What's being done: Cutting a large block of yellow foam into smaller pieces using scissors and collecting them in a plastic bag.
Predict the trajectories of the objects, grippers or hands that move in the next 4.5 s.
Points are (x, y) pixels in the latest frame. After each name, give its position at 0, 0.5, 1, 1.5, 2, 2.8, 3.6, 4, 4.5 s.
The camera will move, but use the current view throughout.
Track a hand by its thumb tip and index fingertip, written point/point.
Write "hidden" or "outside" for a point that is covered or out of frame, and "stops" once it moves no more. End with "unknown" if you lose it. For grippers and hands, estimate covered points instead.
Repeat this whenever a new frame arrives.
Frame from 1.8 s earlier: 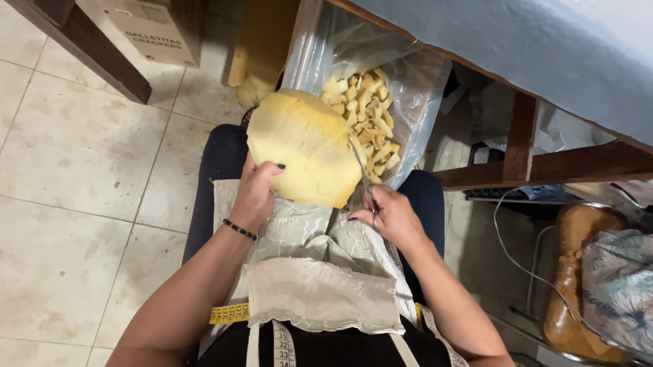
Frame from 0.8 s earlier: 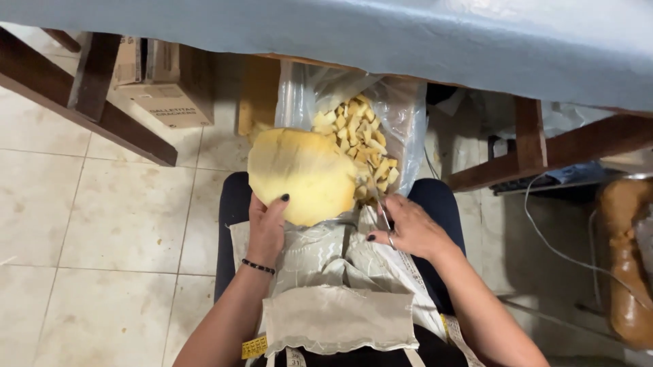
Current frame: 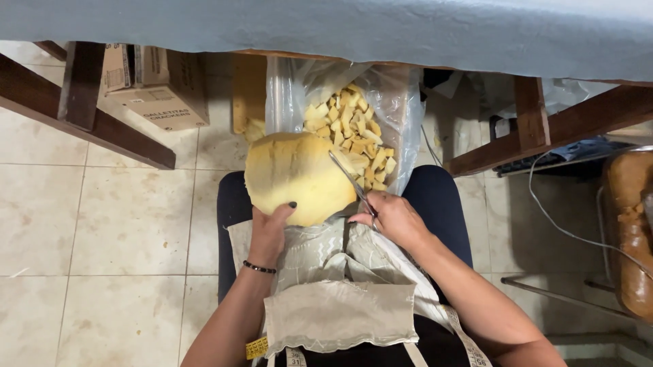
large yellow foam block: (300, 178) (304, 182) (292, 177) (294, 178) (290, 187) (285, 180) (291, 179) (284, 174) (285, 174)
metal scissors: (358, 191) (360, 189) (358, 191) (372, 192) (362, 148) (365, 204) (350, 188) (370, 183) (350, 190)
left hand: (297, 201)/(285, 178) (299, 204)/(290, 183) (285, 199)/(275, 181) (286, 203)/(279, 180) (278, 210)/(267, 188) (276, 206)/(266, 179) (282, 204)/(275, 178) (277, 201)/(266, 178) (284, 201)/(273, 176)
right hand: (352, 220)/(372, 213) (354, 221)/(376, 208) (351, 217)/(364, 216) (360, 215)/(369, 196) (355, 168)/(370, 169) (358, 239)/(364, 222) (345, 217)/(362, 217) (359, 219)/(366, 209) (343, 223)/(359, 216)

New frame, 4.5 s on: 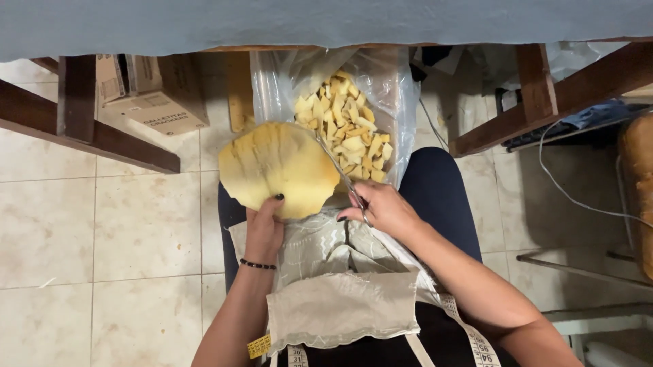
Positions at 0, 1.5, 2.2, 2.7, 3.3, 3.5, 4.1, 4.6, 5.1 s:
large yellow foam block: (279, 169) (272, 164) (275, 161) (272, 160) (329, 196) (350, 198) (313, 203) (306, 200) (302, 198)
metal scissors: (346, 180) (360, 175) (342, 174) (346, 174) (395, 148) (406, 151) (388, 178) (361, 177) (366, 172)
left hand: (280, 197)/(267, 173) (277, 184)/(264, 166) (290, 186)/(277, 169) (280, 184)/(268, 169) (311, 207)/(301, 186) (324, 202)/(338, 194) (297, 216)/(269, 189) (296, 209)/(273, 181) (289, 200)/(268, 178)
right hand: (340, 214)/(357, 206) (347, 206)/(359, 192) (337, 205)/(356, 198) (341, 202)/(357, 198) (405, 165)/(369, 162) (381, 168)/(372, 153) (364, 202)/(371, 180) (360, 212)/(380, 190) (367, 199)/(381, 192)

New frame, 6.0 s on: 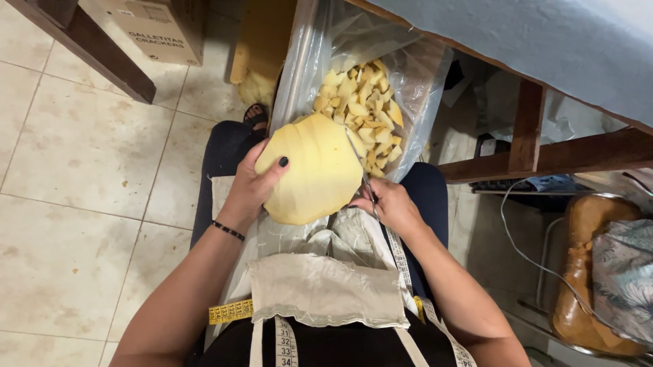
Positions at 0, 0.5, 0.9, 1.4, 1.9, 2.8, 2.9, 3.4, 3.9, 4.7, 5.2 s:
large yellow foam block: (310, 169) (313, 174) (314, 177) (315, 179) (315, 181) (315, 181) (314, 177) (337, 191) (304, 157) (299, 149) (297, 147)
metal scissors: (365, 179) (382, 177) (367, 170) (370, 170) (363, 164) (380, 161) (391, 154) (402, 191) (378, 186) (355, 166) (367, 167)
left hand: (290, 157)/(279, 137) (296, 163)/(283, 140) (300, 167)/(291, 146) (301, 166)/(288, 143) (307, 171)/(292, 145) (306, 169)/(290, 146) (302, 165)/(288, 144) (284, 176)/(287, 138) (290, 159)/(282, 144) (297, 159)/(262, 130) (288, 151)/(256, 126)
right hand: (352, 204)/(370, 200) (368, 205)/(378, 191) (357, 206)/(374, 182) (363, 197)/(379, 192) (354, 204)/(376, 168) (376, 190)/(388, 186) (381, 185)/(386, 178) (381, 194)/(386, 194) (355, 215)/(362, 188) (345, 194)/(364, 191) (355, 195)/(365, 189)

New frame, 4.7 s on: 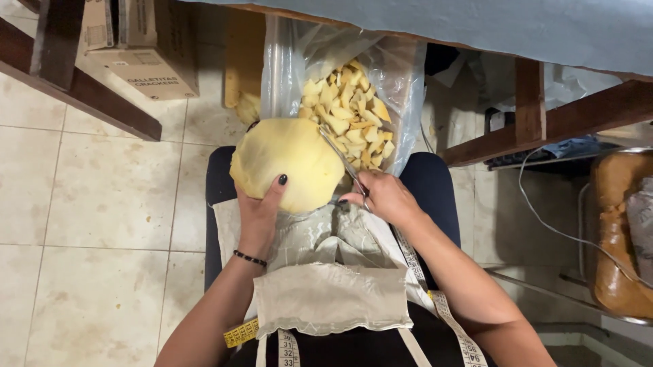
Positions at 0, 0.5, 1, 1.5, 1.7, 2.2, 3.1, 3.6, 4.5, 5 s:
large yellow foam block: (287, 164) (285, 162) (293, 168) (291, 167) (291, 168) (289, 166) (284, 165) (288, 168) (285, 197) (285, 197)
metal scissors: (350, 169) (361, 169) (355, 175) (353, 176) (354, 172) (352, 173) (347, 176) (354, 185) (356, 207) (354, 202)
small yellow foam scrap: hidden hidden hidden hidden hidden hidden hidden hidden (337, 193) (323, 179)
left hand: (285, 175)/(249, 152) (275, 168)/(243, 150) (289, 176)/(265, 152) (280, 174)/(257, 150) (280, 174)/(257, 151) (288, 176)/(260, 151) (278, 172)/(249, 151) (281, 175)/(243, 153) (330, 196)/(333, 191) (321, 173)/(322, 167)
right hand: (344, 199)/(363, 193) (354, 198)/(363, 191) (349, 212)/(363, 198) (344, 203)/(361, 203) (348, 203)/(359, 200) (345, 210)/(365, 181) (342, 199)/(363, 195) (352, 214)/(366, 204) (354, 241)/(373, 214) (354, 238)/(374, 214)

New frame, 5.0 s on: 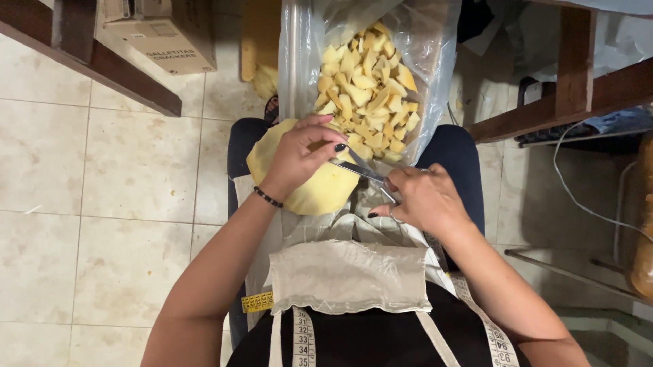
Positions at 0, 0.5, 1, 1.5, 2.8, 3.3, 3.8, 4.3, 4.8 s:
large yellow foam block: (304, 171) (304, 171) (304, 171) (304, 171) (327, 163) (326, 170) (327, 180) (327, 189) (332, 195)
metal scissors: (374, 177) (366, 163) (403, 160) (422, 153) (383, 176) (380, 179) (386, 185) (387, 193) (391, 198)
small yellow foam scrap: (342, 153) (347, 142) (348, 120) hidden hidden hidden hidden hidden hidden
left hand: (340, 146)/(341, 141) (341, 146)/(343, 135) (348, 118)/(347, 109) (375, 70)/(377, 41) (350, 151)/(341, 121) (346, 152)/(342, 124) (348, 168)/(345, 143) (351, 175)/(352, 153) (349, 175)/(351, 150)
right hand: (373, 215)/(395, 190) (372, 193)/(391, 168) (397, 198)/(409, 189) (399, 179)/(404, 174) (378, 219)/(396, 186) (379, 213)/(401, 200) (377, 218)/(395, 191) (384, 236)/(397, 199) (388, 223)/(409, 209)

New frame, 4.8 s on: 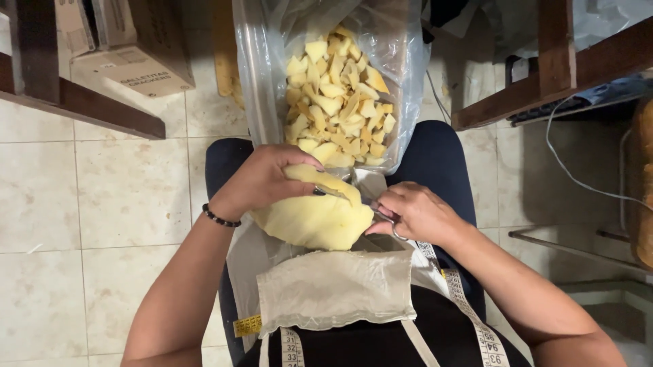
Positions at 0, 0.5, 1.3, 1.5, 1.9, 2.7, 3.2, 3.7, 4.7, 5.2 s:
large yellow foam block: (313, 208) (307, 196) (333, 193) (337, 196) (340, 208) (341, 178) (344, 182) (342, 184) (353, 198) (353, 198)
metal scissors: (371, 207) (403, 210) (400, 175) (407, 173) (393, 207) (394, 138) (396, 154) (402, 157) (399, 185) (396, 182)
clear plastic bag of foam pieces: (332, 85) (332, 85) (332, 85) (332, 85) (332, 85) (332, 85) (332, 85) (332, 85) (329, 89) (337, 102)
left hand: (321, 192)/(321, 166) (312, 183)/(308, 156) (348, 187)/(330, 141) (340, 188)/(331, 152) (330, 202)/(332, 170) (338, 157)/(332, 135) (342, 176)/(323, 135) (338, 172)/(329, 140) (422, 107)/(414, 120) (366, 66)/(388, 73)
right hand: (370, 234)/(391, 216) (405, 258)/(409, 218) (371, 194)/(384, 174) (380, 206)/(388, 178) (392, 256)/(403, 218) (404, 176)/(414, 157) (415, 197)/(420, 157) (418, 185)/(425, 166) (406, 211)/(415, 190) (405, 211)/(413, 189)

